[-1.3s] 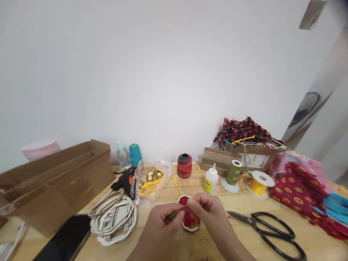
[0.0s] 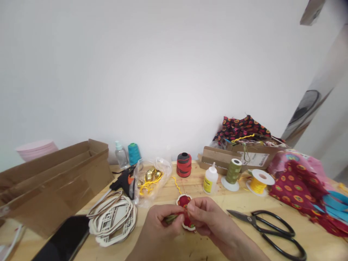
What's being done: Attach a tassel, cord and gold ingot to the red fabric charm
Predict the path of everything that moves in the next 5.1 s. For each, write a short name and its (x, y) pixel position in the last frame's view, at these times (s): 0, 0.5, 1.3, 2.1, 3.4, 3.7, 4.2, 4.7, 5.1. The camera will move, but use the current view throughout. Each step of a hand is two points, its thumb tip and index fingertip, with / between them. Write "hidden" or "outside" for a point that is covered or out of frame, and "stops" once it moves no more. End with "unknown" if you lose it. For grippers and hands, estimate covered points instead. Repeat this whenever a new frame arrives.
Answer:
green tassel with red loop: (171, 217) (174, 218) (182, 208) (202, 222) (176, 208) (183, 211) (185, 217) stops
black scissors: (261, 226) (261, 226) (261, 226) (261, 226) (231, 249) (208, 234) (205, 232) (204, 234) (204, 235)
left hand: (181, 218)/(190, 224) (183, 219)/(189, 218) (183, 209)/(185, 196) (208, 225)/(212, 233) (182, 221)/(184, 223) (181, 218)/(181, 232) (179, 223)/(179, 235) (177, 223)/(181, 230) (176, 220)/(181, 229)
right hand: (189, 205)/(196, 218) (189, 202)/(197, 216) (199, 194)/(204, 207) (224, 260)/outside outside/(214, 229) outside/(200, 224) (211, 249)/(196, 219) (204, 252)/(195, 218) (200, 259)/(194, 220)

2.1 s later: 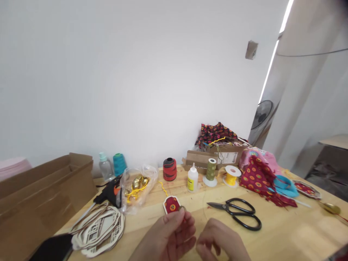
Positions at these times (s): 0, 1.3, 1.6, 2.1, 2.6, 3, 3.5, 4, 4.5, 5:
green tassel with red loop: (182, 210) (162, 206) (169, 208) (170, 213) (170, 214) (170, 215) (170, 216) (170, 217) (170, 211) (178, 218)
black scissors: (234, 210) (206, 229) (189, 223) (187, 222) (187, 224) (186, 225) (186, 227) (186, 227) (210, 223) (218, 240)
left hand: (186, 211)/(190, 217) (167, 216)/(169, 218) (166, 214)/(166, 227) (165, 219)/(165, 230) (163, 219)/(167, 225) (162, 216)/(166, 224) (162, 218)/(165, 226) (162, 216)/(165, 226) (163, 215)/(167, 216) (168, 221)/(174, 217)
right hand: (198, 236)/(201, 246) (198, 248)/(194, 217) (187, 252)/(182, 215) (192, 235)/(180, 213) (187, 239)/(179, 212) (183, 245)/(178, 214) (180, 247)/(177, 217) (179, 241)/(179, 224) (201, 226)/(200, 218) (215, 260)/(210, 229)

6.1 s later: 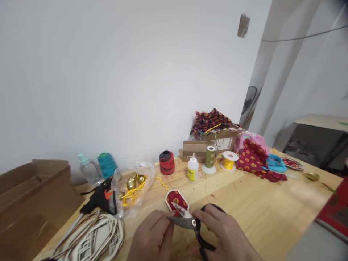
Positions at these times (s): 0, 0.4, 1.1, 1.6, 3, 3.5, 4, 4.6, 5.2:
green tassel with red loop: (178, 219) (177, 219) (179, 221) (180, 216) (181, 214) (177, 212) (174, 205) (180, 191) (170, 195)
black scissors: (199, 227) (198, 228) (199, 229) (209, 220) (205, 230) (229, 217) (246, 202) (286, 211) (286, 211)
left hand: (172, 221)/(178, 225) (171, 220)/(175, 231) (172, 220)/(176, 225) (172, 221)/(177, 220) (171, 222)/(178, 217) (169, 216)/(173, 216) (168, 204)/(172, 212) (169, 177)/(171, 174) (170, 182)/(173, 182)
right hand: (198, 248)/(190, 216) (195, 251)/(189, 221) (193, 249)/(193, 232) (201, 237)/(198, 218) (198, 245)/(206, 241) (229, 231)/(220, 206) (235, 201)/(222, 191) (174, 182)/(173, 196) (170, 198)/(168, 212)

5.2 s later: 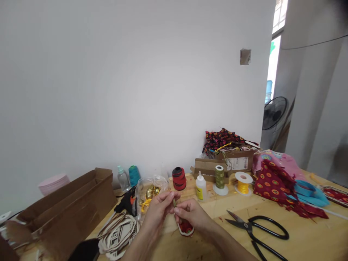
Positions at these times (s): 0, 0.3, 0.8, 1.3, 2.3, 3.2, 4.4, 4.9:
green tassel with red loop: (175, 205) (173, 206) (183, 201) (193, 208) (215, 227) (219, 208) (230, 213) (229, 214)
black scissors: (254, 231) (254, 231) (254, 231) (254, 231) (253, 228) (261, 238) (286, 244) (257, 236)
left hand: (176, 194)/(179, 195) (172, 185)/(174, 184) (185, 184)/(190, 181) (191, 204)/(202, 210) (218, 212)/(219, 217) (225, 207)/(225, 219) (236, 211)/(237, 226) (234, 211)/(237, 224)
right hand: (174, 208)/(174, 221) (177, 215)/(176, 220) (181, 196)/(182, 202) (190, 203)/(189, 208) (262, 244)/(244, 224) (257, 252)/(248, 232) (283, 251)/(271, 240) (254, 252)/(246, 229)

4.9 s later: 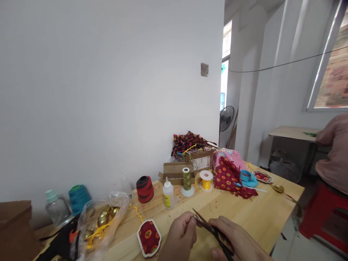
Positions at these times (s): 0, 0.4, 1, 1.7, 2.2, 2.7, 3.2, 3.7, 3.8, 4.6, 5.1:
green tassel with red loop: (193, 219) (186, 218) (170, 222) (143, 251) (125, 246) (108, 242) (111, 238) (110, 253) (111, 253) outside outside
black scissors: (216, 233) (208, 232) (234, 224) (233, 220) stops
white glue bottle with yellow label: (169, 194) (169, 194) (169, 194) (169, 194) (169, 194) (163, 188) (164, 185) stops
left hand: (197, 214)/(200, 227) (191, 213)/(194, 224) (158, 200)/(176, 203) (136, 222)/(136, 208) unknown
right hand: (214, 251)/(207, 229) (202, 244)/(208, 243) (243, 225)/(229, 213) (163, 251)/outside (162, 203)/(165, 205) (160, 191)/(163, 183) (153, 206)/(153, 207) (147, 210)/(149, 215) (150, 204)/(151, 210) (150, 207)/(152, 194) (156, 202)/(157, 189)

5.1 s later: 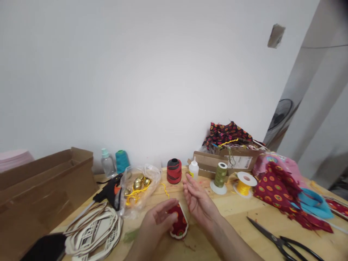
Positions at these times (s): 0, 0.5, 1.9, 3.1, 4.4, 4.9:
red thread spool with black core: (174, 171) (174, 171) (174, 171) (174, 171) (168, 192) (157, 195)
left hand: (178, 215)/(177, 203) (174, 204)/(173, 202) (138, 197)/(140, 208) (159, 212)/(164, 216) (153, 181)/(163, 175) (157, 205)/(150, 185)
right hand: (188, 187)/(188, 174) (191, 189)/(194, 174) (192, 189)/(195, 176) (186, 147)/(179, 141) (164, 211)/(158, 180) (173, 208)/(169, 203)

